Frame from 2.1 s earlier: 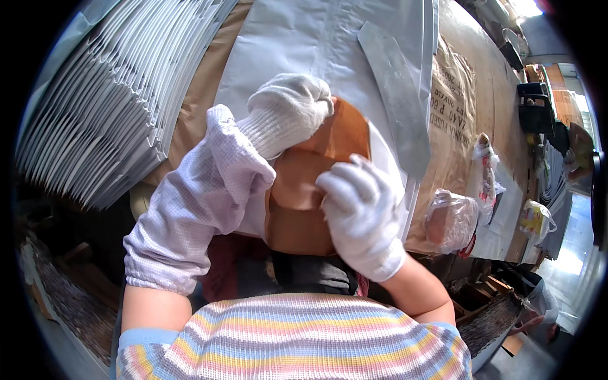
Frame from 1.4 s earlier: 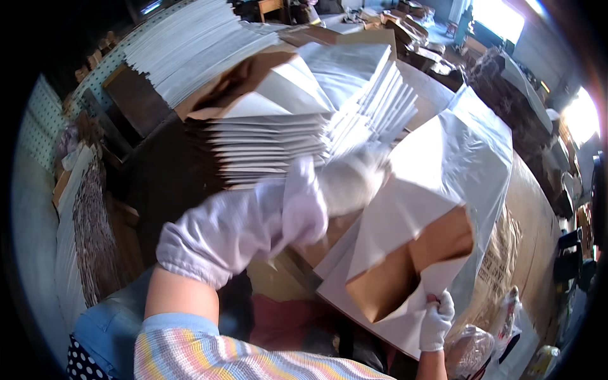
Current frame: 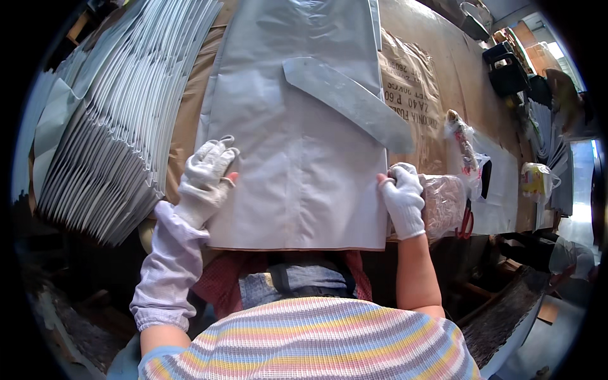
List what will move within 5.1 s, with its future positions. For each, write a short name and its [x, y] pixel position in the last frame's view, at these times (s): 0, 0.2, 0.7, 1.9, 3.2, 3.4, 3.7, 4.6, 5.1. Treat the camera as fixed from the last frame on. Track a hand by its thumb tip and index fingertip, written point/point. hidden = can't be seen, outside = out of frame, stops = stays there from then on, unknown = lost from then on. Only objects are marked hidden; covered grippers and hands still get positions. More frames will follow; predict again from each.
white paper sack with brown lining: [296, 123] [298, 128] [294, 119] [296, 103] [299, 108] [305, 112] [300, 140] [293, 135] [291, 127]
left hand: [228, 174]/[235, 153] [209, 179]/[225, 161] [215, 192]/[218, 185] [254, 156]/[247, 133] [261, 158]/[261, 122] [265, 122]/[281, 96] [299, 236]/[298, 217] [308, 152]/[308, 121] [184, 175]/[210, 158]
right hand: [380, 179]/[387, 177] [381, 183]/[384, 180] [376, 192]/[376, 188] [309, 172]/[317, 137] [316, 213]/[318, 209] [326, 255]/[324, 225] [416, 203]/[374, 176] [335, 203]/[343, 165] [306, 170]/[314, 134]

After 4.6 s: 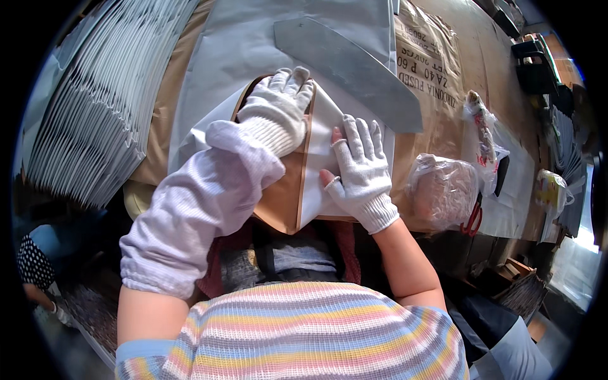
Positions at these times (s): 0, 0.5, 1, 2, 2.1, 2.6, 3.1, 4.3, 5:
white paper sack with brown lining: [290, 95] [281, 84] [264, 75] [282, 85] [287, 81] [279, 71] [264, 70] [286, 71] [295, 66]
flat metal folding plate: [351, 69] [351, 69] [351, 69] [351, 69] [360, 65] [283, 158] [262, 153] [257, 157] [256, 145]
left hand: [303, 115]/[307, 81] [161, 133]/[196, 117] [176, 159]/[209, 122] [243, 179]/[234, 126] [252, 180]/[246, 121] [232, 179]/[200, 133] [242, 193]/[231, 155] [232, 178]/[234, 162] [249, 128]/[240, 103]
right hand: [328, 175]/[341, 132] [299, 134]/[310, 95] [232, 167]/[226, 151] [330, 85]/[343, 65] [380, 94]/[398, 82] [352, 145]/[351, 138] [336, 134]/[339, 128] [344, 185]/[326, 173] [327, 126]/[342, 116]

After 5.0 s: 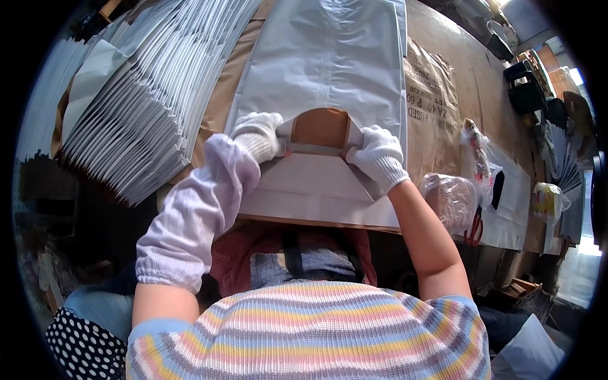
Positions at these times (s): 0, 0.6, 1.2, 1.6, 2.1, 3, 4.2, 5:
white paper sack with brown lining: [325, 100] [319, 117] [325, 112] [325, 110] [326, 94] [314, 112] [315, 107] [310, 115]
flat metal folding plate: [315, 150] [315, 150] [315, 150] [315, 150] [329, 128] [384, 100] stops
left hand: [283, 151]/[275, 128] [278, 170]/[293, 146] [287, 199]/[294, 149] [305, 194]/[309, 147] [277, 140]/[259, 103] [274, 122]/[285, 118] [321, 137]/[315, 136] [331, 119]/[330, 117]
right hand: [350, 152]/[361, 144] [351, 171]/[349, 161] [322, 203]/[329, 157] [332, 200]/[329, 155] [376, 140]/[386, 135] [281, 137]/[287, 139] [351, 156]/[359, 133] [324, 190]/[316, 174]

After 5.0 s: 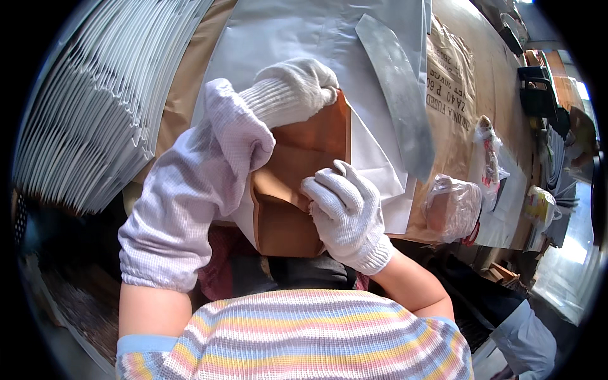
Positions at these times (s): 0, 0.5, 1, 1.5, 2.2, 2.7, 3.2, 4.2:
white paper sack with brown lining: [313, 100] [282, 73] hidden [97, 30] hidden hidden hidden hidden
white paper sack with brown lining: hidden hidden [248, 97] [248, 97] [324, 87] [320, 97] [317, 64] [316, 65]
left hand: [333, 97]/[331, 92] [202, 153]/[206, 143] unknown
right hand: [322, 192]/[315, 177] [385, 175]/[387, 151] [225, 5]/[225, 7] [103, 79]/[97, 57] [395, 167]/[413, 161] [389, 180]/[395, 181] [399, 162]/[396, 159] [346, 140]/[355, 106]

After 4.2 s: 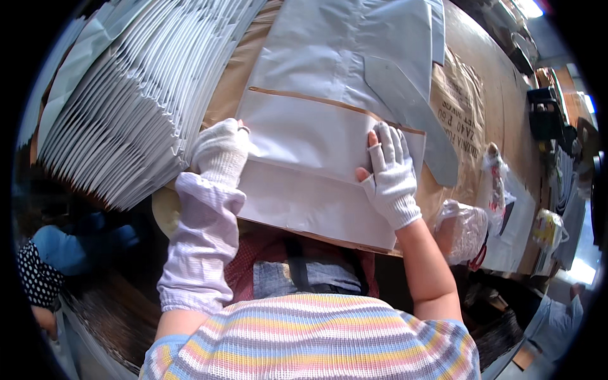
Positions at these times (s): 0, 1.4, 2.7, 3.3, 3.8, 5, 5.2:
white paper sack with brown lining: [342, 100] [361, 109] [354, 130] [354, 134] [344, 131] [344, 136] [339, 133]
left hand: [245, 127]/[232, 133] [302, 156]/[309, 116] [341, 169]/[349, 138] [349, 168]/[363, 134] [349, 166]/[368, 121] [366, 139]/[375, 130] [369, 142]/[383, 123]
right hand: [365, 168]/[374, 138] [340, 212]/[349, 200] [368, 198]/[388, 163] [336, 254]/[338, 222] [404, 193]/[404, 190] [322, 265]/[316, 241] [353, 229]/[362, 196]

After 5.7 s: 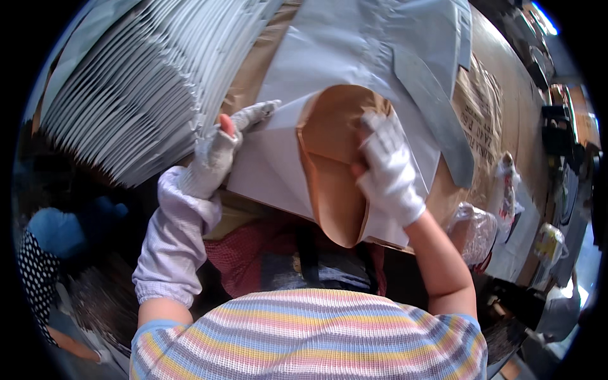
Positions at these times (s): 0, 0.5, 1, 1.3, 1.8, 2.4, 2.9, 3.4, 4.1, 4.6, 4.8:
white paper sack with brown lining: [356, 100] [354, 95] [360, 100] [358, 101] [368, 94] [356, 77] [370, 87] [377, 94] [367, 94] [366, 85] [365, 89]
flat metal folding plate: [439, 109] [439, 109] [439, 109] [439, 109] [431, 110] [335, 160] [332, 159] [339, 164] [337, 151] [345, 135] hidden
left hand: [235, 120]/[267, 104] [273, 174]/[285, 121] [295, 169]/[298, 119] [293, 169]/[296, 118] [333, 171]/[334, 107] [281, 192]/[278, 147] [286, 189]/[299, 153] [270, 185]/[291, 156] [292, 170]/[291, 162] [306, 131]/[300, 88] [306, 141]/[326, 123]
right hand: [357, 165]/[358, 130] [281, 169]/[271, 152] [349, 118]/[355, 94] [335, 114]/[337, 89] [452, 147]/[469, 142] [393, 156]/[395, 153] [383, 161]/[385, 145] [336, 192]/[347, 148] [383, 202]/[389, 196] [381, 156]/[404, 140] [382, 167]/[381, 148]

